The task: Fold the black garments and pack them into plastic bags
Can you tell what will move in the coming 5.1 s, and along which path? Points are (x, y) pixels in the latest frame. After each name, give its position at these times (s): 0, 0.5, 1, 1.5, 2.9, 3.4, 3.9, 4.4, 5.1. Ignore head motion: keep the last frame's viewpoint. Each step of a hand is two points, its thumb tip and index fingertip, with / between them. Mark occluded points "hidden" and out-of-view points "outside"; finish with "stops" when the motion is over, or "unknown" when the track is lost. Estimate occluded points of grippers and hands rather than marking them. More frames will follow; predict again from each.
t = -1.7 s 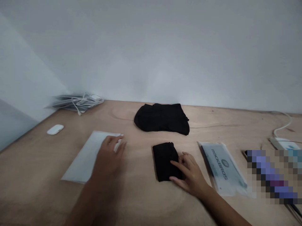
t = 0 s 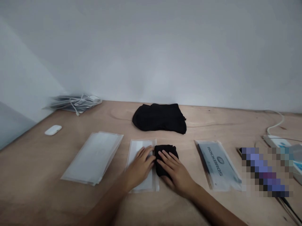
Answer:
black garment: (167, 161) (162, 161) (156, 162) hidden hidden hidden hidden hidden hidden
frosted plastic zip bag: (143, 165) (143, 166) (142, 166) (143, 169) (151, 171) (152, 169) (228, 167) (223, 167) (222, 165)
left hand: (152, 161)/(156, 160) (153, 162)/(158, 162) (155, 163)/(159, 164) (156, 165)/(161, 167) (164, 204)/(166, 189) (164, 171)/(164, 151) (147, 161)/(146, 148) (147, 161)/(146, 148) (145, 132)/(146, 130)
right hand: (165, 175)/(156, 161) (153, 177)/(146, 164) (160, 181)/(150, 165) (159, 176)/(151, 166) (170, 146)/(166, 144) (164, 157)/(164, 159) (232, 150)/(231, 150) (202, 155)/(203, 144) (183, 132)/(179, 127)

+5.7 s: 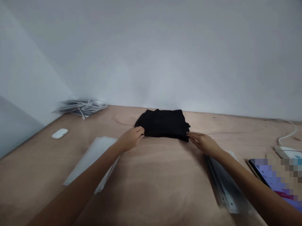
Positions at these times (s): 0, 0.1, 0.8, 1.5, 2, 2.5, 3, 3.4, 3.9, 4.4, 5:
black garment: (163, 125) (163, 130) (163, 181) (162, 171) (159, 172) (159, 172) (160, 172) (161, 172) (173, 173) (173, 174) (165, 177)
left hand: (143, 136)/(146, 137) (141, 144)/(143, 145) (130, 211)/(137, 215) (140, 154)/(144, 153) (146, 176)/(147, 160) (152, 173)/(151, 157) (135, 170)/(133, 170) (133, 173)/(133, 168) (164, 171)/(163, 164) (152, 169)/(157, 165) (152, 197)/(160, 188)
right hand: (191, 139)/(185, 138) (194, 148)/(188, 147) (209, 219)/(195, 214) (192, 157)/(192, 155) (179, 170)/(179, 155) (169, 170)/(170, 156) (181, 168)/(182, 153) (147, 175)/(148, 159) (180, 159)/(178, 146) (173, 180)/(167, 168) (175, 213)/(165, 199)

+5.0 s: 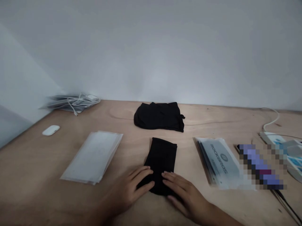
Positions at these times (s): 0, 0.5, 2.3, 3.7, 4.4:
black garment: (160, 165) (160, 168) (168, 162) (160, 160) (155, 162)
frosted plastic zip bag: (93, 157) (93, 157) (93, 155) (141, 163) (138, 170)
left hand: (149, 184)/(156, 175) (151, 168)/(156, 164) (114, 152)/(116, 148) (151, 162)/(157, 162) (151, 162)/(154, 160)
right hand: (170, 196)/(161, 184) (176, 179)/(170, 170) (164, 179)/(159, 157) (153, 180)/(146, 164) (154, 182)/(144, 166)

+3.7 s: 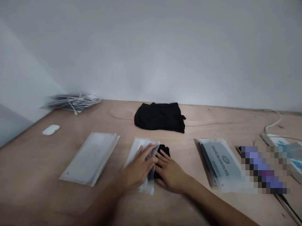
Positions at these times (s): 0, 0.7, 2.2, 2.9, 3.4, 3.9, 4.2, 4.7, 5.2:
frosted plastic zip bag: (141, 164) (138, 171) (140, 172) (151, 178) (167, 169) (228, 163) stops
left hand: (151, 163)/(157, 163) (151, 163)/(155, 161) (150, 197)/(155, 183) (163, 175)/(161, 154) (144, 157)/(145, 145) (143, 157)/(144, 147) (143, 157)/(144, 148) (142, 153)/(144, 147) (146, 128)/(148, 127)
right hand: (153, 181)/(146, 165) (154, 183)/(145, 167) (159, 192)/(161, 196) (165, 161)/(165, 162) (179, 156)/(177, 158) (236, 148)/(236, 147) (206, 151)/(208, 141) (202, 146)/(201, 138) (180, 130)/(177, 128)

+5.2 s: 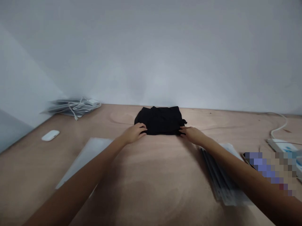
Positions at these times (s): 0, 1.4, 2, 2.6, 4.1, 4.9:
black garment: (160, 121) (161, 178) (158, 167) (156, 168) (170, 170) (162, 174)
left hand: (147, 133)/(148, 132) (125, 200)/(132, 199) (132, 153)/(134, 151) (130, 166)/(129, 155) (159, 163)/(160, 163) (144, 205)/(156, 189)

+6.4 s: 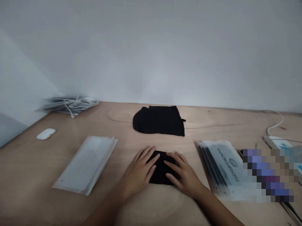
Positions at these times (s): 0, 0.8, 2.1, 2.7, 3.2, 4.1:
black garment: (162, 168) (162, 169) (170, 157) (163, 167) (160, 166) (158, 168)
frosted plastic zip bag: (85, 164) (87, 163) (135, 171) (140, 174) stops
left hand: (153, 167)/(162, 156) (115, 150)/(112, 142) (146, 161)/(150, 162) (151, 167)/(159, 165) (152, 167)/(159, 165) (153, 165)/(159, 165)
right hand: (168, 174)/(164, 163) (164, 189)/(156, 171) (168, 168)/(161, 154) (158, 183)/(148, 174) (159, 179)/(147, 168) (165, 185)/(154, 166)

